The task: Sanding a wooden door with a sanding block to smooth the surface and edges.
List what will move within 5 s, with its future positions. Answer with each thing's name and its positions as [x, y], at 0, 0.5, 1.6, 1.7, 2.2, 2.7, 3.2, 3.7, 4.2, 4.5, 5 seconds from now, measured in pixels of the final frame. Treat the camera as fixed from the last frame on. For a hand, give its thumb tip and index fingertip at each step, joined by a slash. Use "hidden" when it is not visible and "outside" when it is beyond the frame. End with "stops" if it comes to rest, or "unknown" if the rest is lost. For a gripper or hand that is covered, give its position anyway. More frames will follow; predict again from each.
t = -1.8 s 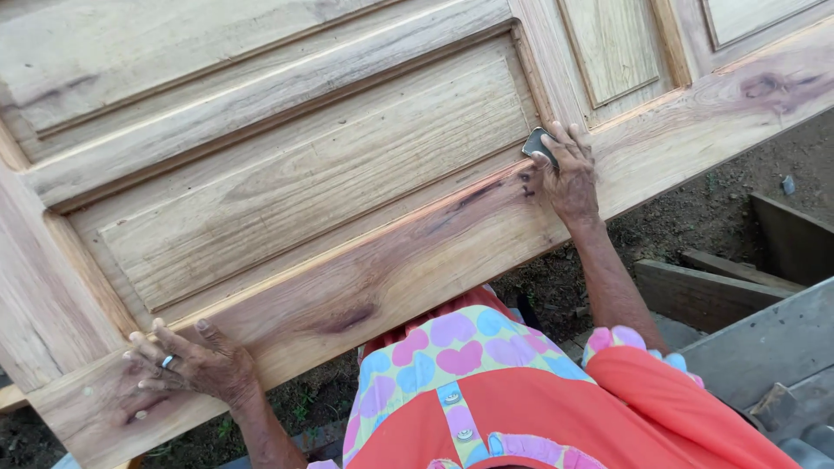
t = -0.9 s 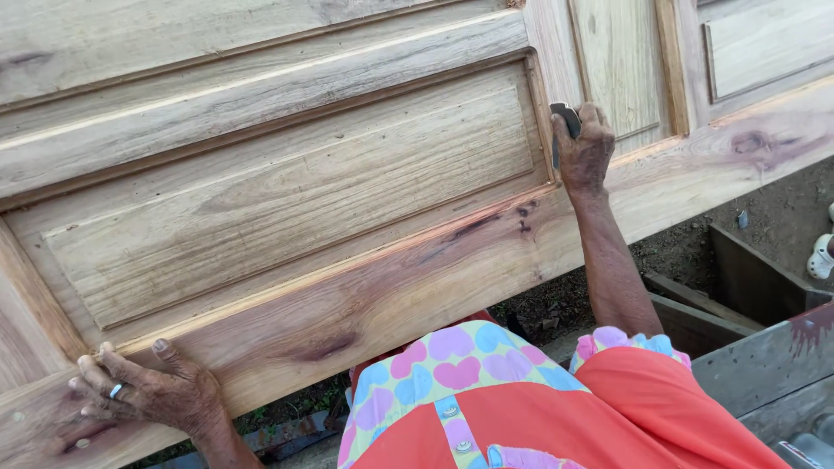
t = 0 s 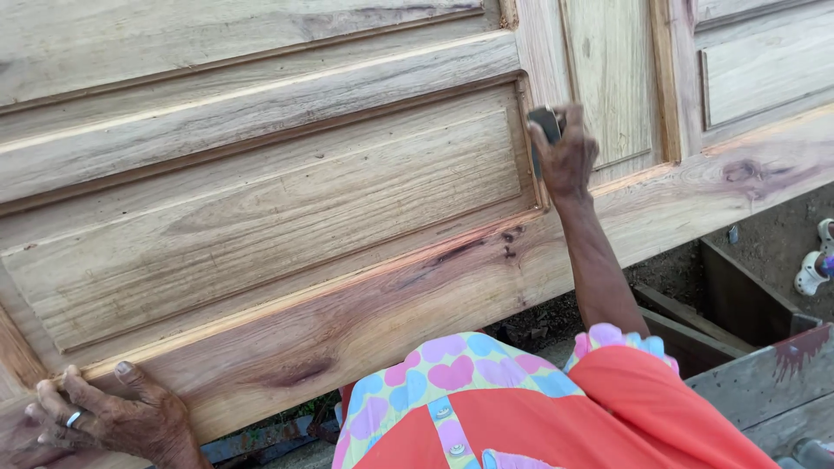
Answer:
dark folded sandpaper pad: [542, 134] [531, 146] [521, 127] [523, 156] [527, 133] [525, 92] [526, 106] [522, 156] [516, 151] [512, 103] [520, 134]
right hand: [530, 121]/[552, 114] [523, 129]/[538, 129] [513, 109]/[530, 113] [513, 135]/[530, 139] [516, 113]/[533, 120] [515, 81]/[532, 84] [515, 91]/[533, 97] [511, 139]/[525, 145] [513, 130]/[521, 136] [507, 86]/[518, 97] [514, 114]/[524, 125]

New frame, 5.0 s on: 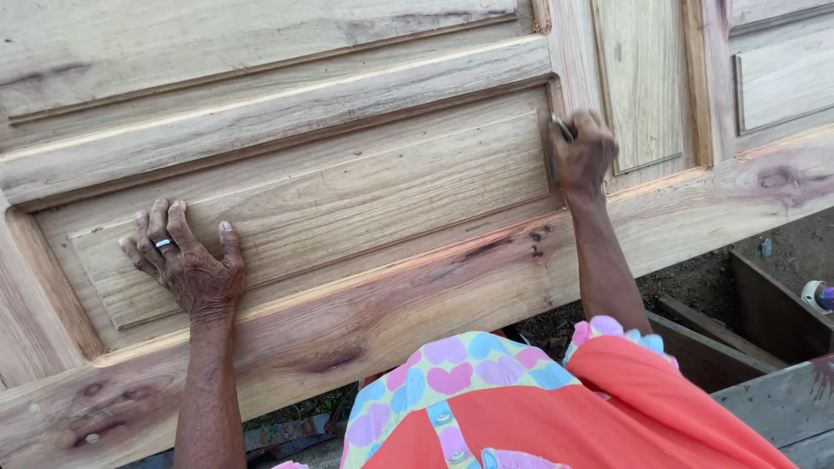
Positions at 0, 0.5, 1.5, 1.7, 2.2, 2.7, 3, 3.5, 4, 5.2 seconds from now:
dark folded sandpaper pad: [559, 138] [559, 150] [568, 108] [580, 184] [570, 92] [572, 129] [571, 95] [515, 87] [516, 84] [546, 82]
right hand: [554, 118]/[564, 129] [552, 130]/[566, 144] [558, 99]/[579, 101] [568, 170]/[585, 168] [554, 81]/[577, 84] [556, 111]/[574, 111] [555, 72]/[572, 66] [508, 88]/[511, 79] [508, 90]/[506, 77] [551, 71]/[555, 62]

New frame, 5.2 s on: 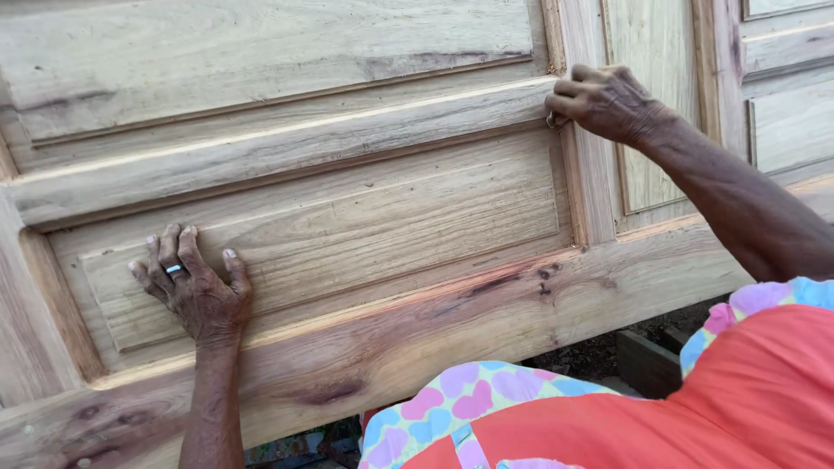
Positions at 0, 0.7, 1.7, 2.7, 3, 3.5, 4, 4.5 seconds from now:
dark folded sandpaper pad: [553, 119] [557, 104] [546, 118] [586, 148] [582, 130] [594, 121] [583, 141] [581, 132]
right hand: [557, 108]/[561, 99] [559, 104]/[566, 87] [555, 104]/[560, 93] [573, 145]/[597, 129] [572, 124]/[590, 116] [584, 116]/[602, 112] [574, 125]/[590, 120] [573, 123]/[588, 118]

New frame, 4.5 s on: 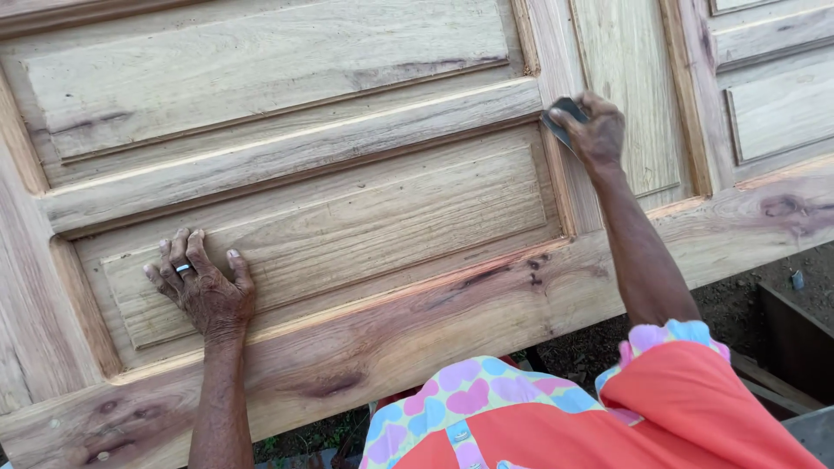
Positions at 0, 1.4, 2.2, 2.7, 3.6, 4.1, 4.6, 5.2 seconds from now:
dark folded sandpaper pad: [563, 121] [573, 189] [571, 176] [577, 209] [571, 172] [583, 226] [555, 126] [630, 242]
left hand: [232, 252]/[197, 232] [227, 246]/[198, 226] [231, 249]/[201, 228] [232, 251]/[201, 229] [230, 249]/[198, 227] [228, 249]/[197, 227] [227, 246]/[197, 226] [508, 230]/[497, 183]
right hand: [554, 113]/[569, 107] [563, 176]/[577, 177] [556, 173]/[574, 173] [565, 199]/[581, 199] [554, 167]/[572, 168] [565, 205]/[586, 203] [540, 126]/[559, 123] [619, 226]/[631, 229]

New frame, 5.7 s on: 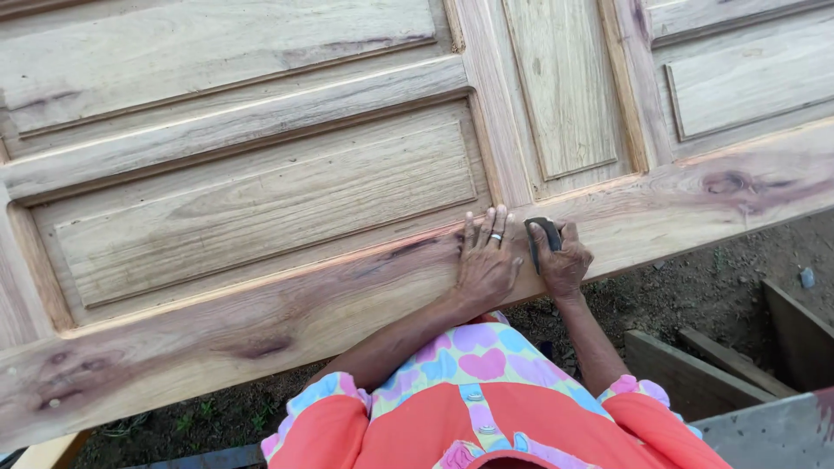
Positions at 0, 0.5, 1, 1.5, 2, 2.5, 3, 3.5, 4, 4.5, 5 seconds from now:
dark folded sandpaper pad: [542, 238] [541, 242] [547, 237] [547, 236] [548, 235] [544, 233] [544, 234] [543, 231] [539, 230] [500, 187] [458, 154]
left hand: [522, 257]/[505, 212] [521, 159]/[486, 118] [525, 204]/[494, 162] [521, 246]/[506, 205] [510, 203]/[491, 165] [518, 211]/[493, 171] [484, 130]/[468, 98] [500, 190]/[482, 161] [500, 211]/[492, 197] [358, 231]/[320, 215] [462, 166]/[446, 140]
right hand: [533, 226]/[551, 228] [531, 232]/[547, 229] [537, 226]/[550, 225] [536, 224]/[551, 226] [536, 223]/[550, 224] [533, 222]/[547, 223] [531, 224]/[546, 221] [530, 220]/[546, 218] [527, 219]/[543, 217] [493, 174]/[511, 172] [459, 157]/[459, 152]

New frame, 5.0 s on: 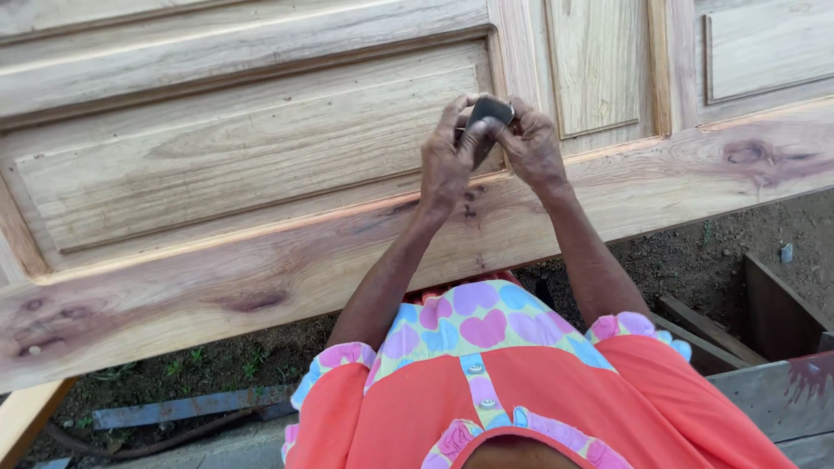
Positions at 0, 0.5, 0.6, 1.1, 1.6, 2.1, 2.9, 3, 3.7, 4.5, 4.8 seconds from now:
dark folded sandpaper pad: [487, 120] [464, 109] [469, 101] [486, 91] [492, 85] [496, 89] [476, 74] [481, 73] [403, 74] [297, 75] [289, 68]
left hand: [492, 133]/[474, 102] [456, 92]/[444, 71] [466, 88]/[453, 57] [491, 71]/[470, 57] [494, 65]/[475, 53] [497, 60]/[484, 54] [480, 38]/[470, 40] [482, 36]/[473, 41] [284, 60]/[272, 68] [300, 72]/[276, 66] [290, 68]/[271, 57]
right hand: [488, 123]/[488, 117] [603, 170]/[647, 170] [606, 175]/[643, 173] [618, 171]/[647, 169] [616, 167]/[648, 166] [618, 168]/[648, 166] [615, 167]/[644, 163] [617, 166]/[645, 163] [612, 169]/[645, 167] [622, 165]/[666, 174] [626, 165]/[663, 169]

